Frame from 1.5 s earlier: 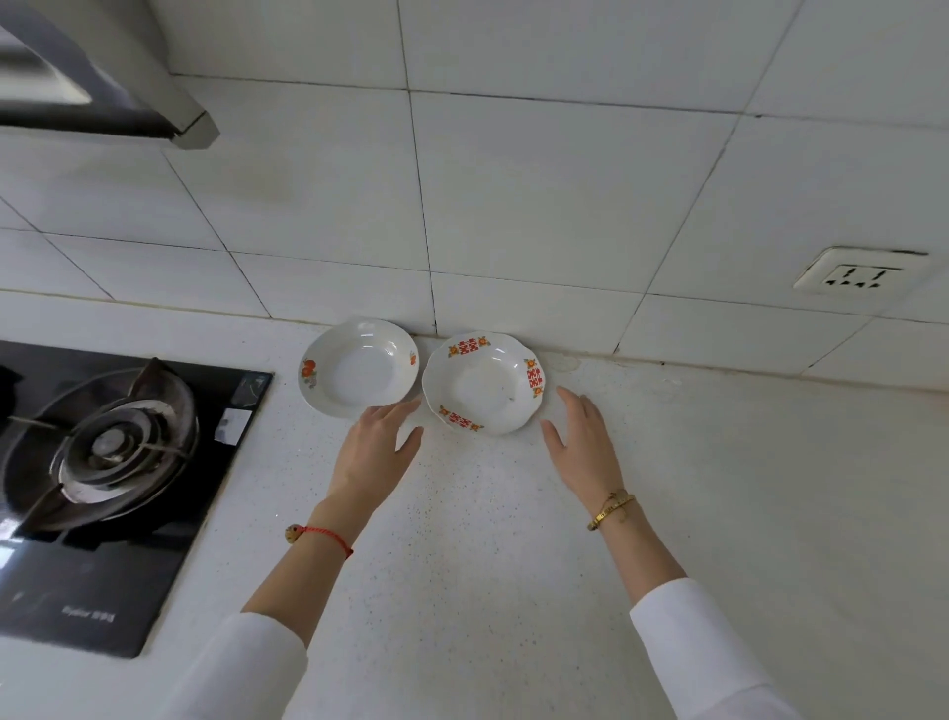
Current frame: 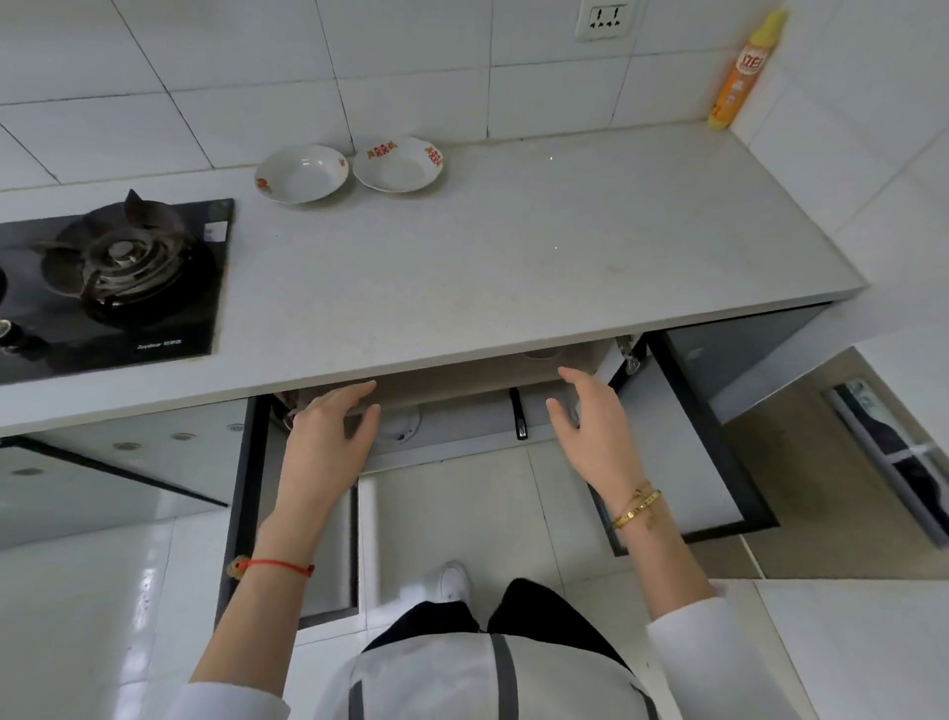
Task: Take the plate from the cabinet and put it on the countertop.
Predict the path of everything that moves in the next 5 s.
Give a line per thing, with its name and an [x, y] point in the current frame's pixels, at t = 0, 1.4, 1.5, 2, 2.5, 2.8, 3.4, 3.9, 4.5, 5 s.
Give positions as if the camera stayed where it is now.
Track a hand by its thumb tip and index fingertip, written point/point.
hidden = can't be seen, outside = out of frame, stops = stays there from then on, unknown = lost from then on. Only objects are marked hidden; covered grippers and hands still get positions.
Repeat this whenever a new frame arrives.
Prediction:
white plate with pink flowers: [544, 353] [544, 353] [544, 353] [544, 353] [539, 341] [538, 340] [533, 365] [528, 376] [546, 419] [578, 386]
left hand: [370, 410]/[371, 384] [513, 398]/[510, 382] [512, 402]/[510, 387] [506, 375]/[501, 363] [507, 345]/[501, 345] [511, 344]/[507, 344] [504, 375]/[504, 366] [499, 392]/[497, 382] [512, 452]/[505, 432] [527, 424]/[511, 396]
right hand: [552, 397]/[560, 367] [610, 379]/[611, 364] [602, 380]/[603, 366] [565, 359]/[567, 353] [560, 338]/[564, 338] [559, 339]/[562, 339] [559, 364]/[555, 362] [556, 382]/[553, 372] [582, 429]/[576, 412] [626, 397]/[616, 377]

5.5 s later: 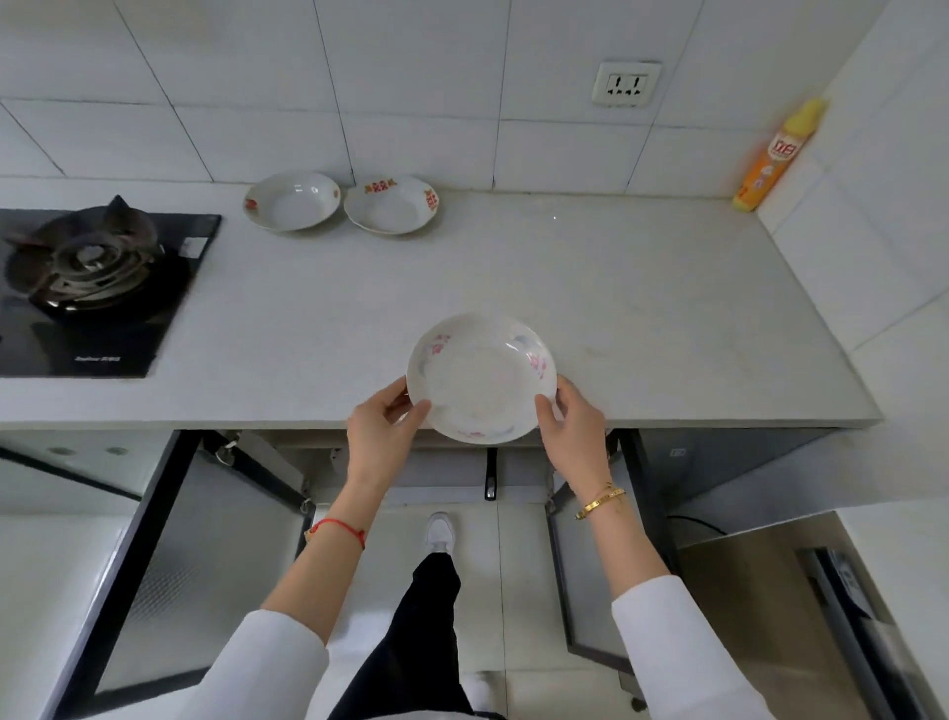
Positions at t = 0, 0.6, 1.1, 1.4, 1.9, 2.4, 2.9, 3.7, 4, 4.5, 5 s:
white plate with pink flowers: [482, 377] [473, 219] [493, 198] [495, 202] stops
left hand: [425, 404]/[421, 377] [431, 238]/[429, 223] [459, 216]/[458, 204] [464, 220]/[464, 211] [466, 226]/[463, 212] [454, 206]/[444, 199] [387, 238]/[385, 222] [155, 473]/[160, 437] [102, 560]/[114, 521] [139, 595]/[149, 557] [239, 529]/[241, 508]
right hand: [541, 395]/[538, 378] [528, 246]/[519, 239] [537, 215]/[530, 212] [536, 212]/[530, 208] [533, 214]/[532, 211] [532, 198]/[538, 186] [495, 221]/[495, 208] [350, 411]/[356, 385] [324, 488]/[331, 457] [354, 514]/[357, 485] [365, 490]/[368, 476]

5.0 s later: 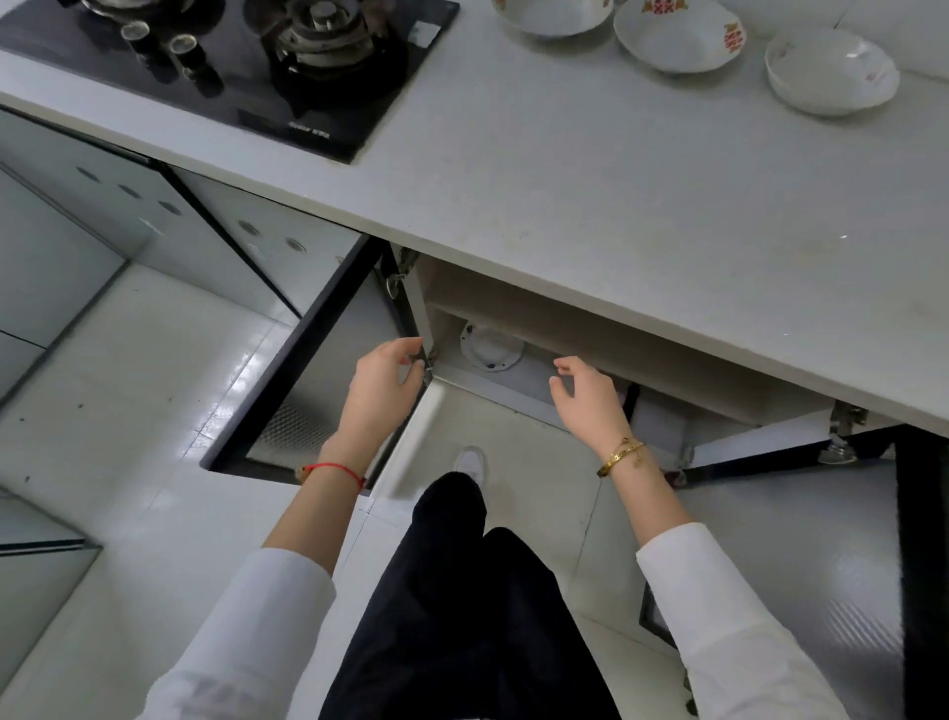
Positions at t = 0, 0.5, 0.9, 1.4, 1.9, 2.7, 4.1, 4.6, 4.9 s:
scalloped white plate with blue flowers: [492, 344] [492, 344] [492, 344] [492, 344] [487, 346] [471, 376] [453, 347] [425, 395] [451, 450]
left hand: [416, 361]/[419, 340] [440, 371]/[445, 363] [452, 366]/[452, 357] [461, 352]/[455, 348] [464, 355]/[459, 351] [448, 385]/[445, 377] [423, 375]/[414, 351] [382, 442]/[366, 402] [383, 489]/[359, 434]
right hand: [555, 377]/[556, 362] [519, 381]/[524, 373] [523, 369]/[525, 366] [522, 350]/[529, 353] [516, 354]/[522, 353] [501, 385]/[499, 377] [495, 377]/[498, 354] [496, 429]/[492, 397] [544, 476]/[539, 427]

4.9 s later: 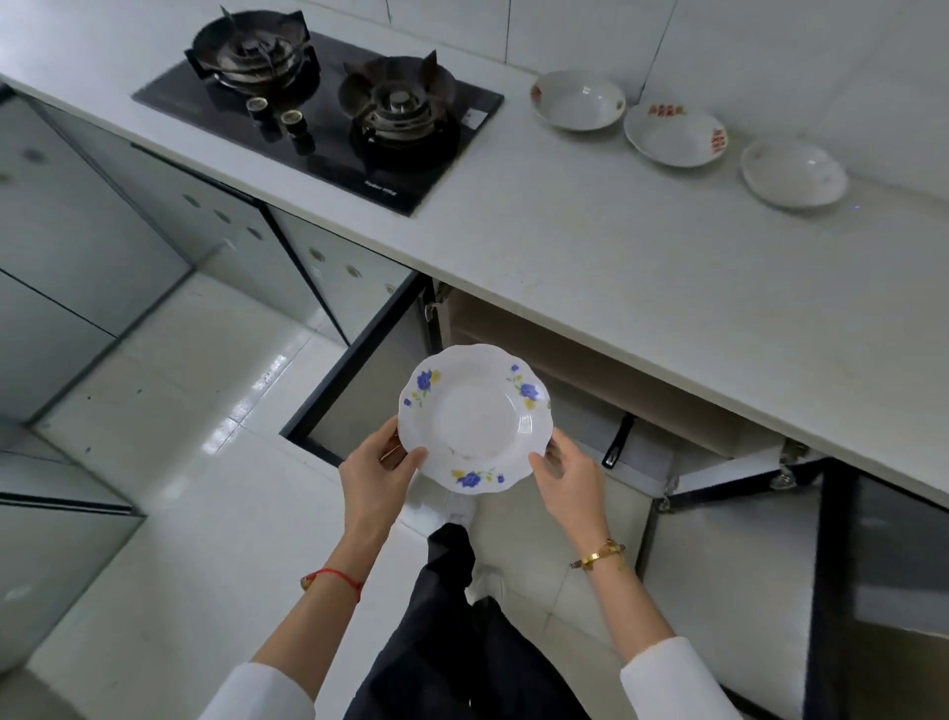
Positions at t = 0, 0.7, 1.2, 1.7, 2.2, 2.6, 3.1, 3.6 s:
scalloped white plate with blue flowers: [474, 419] [640, 363] [721, 268] [833, 251] outside outside outside [943, 201]
left hand: [423, 451]/[410, 414] [562, 380]/[567, 334] [640, 278]/[649, 247] [749, 257]/[762, 230] [890, 232]/[886, 208] [916, 230]/[904, 207] [894, 226]/[881, 209] [876, 226]/[869, 212]
right hand: [532, 456]/[531, 422] [684, 430]/[699, 391] [747, 351]/[760, 322] [846, 329]/[866, 308] outside outside outside outside

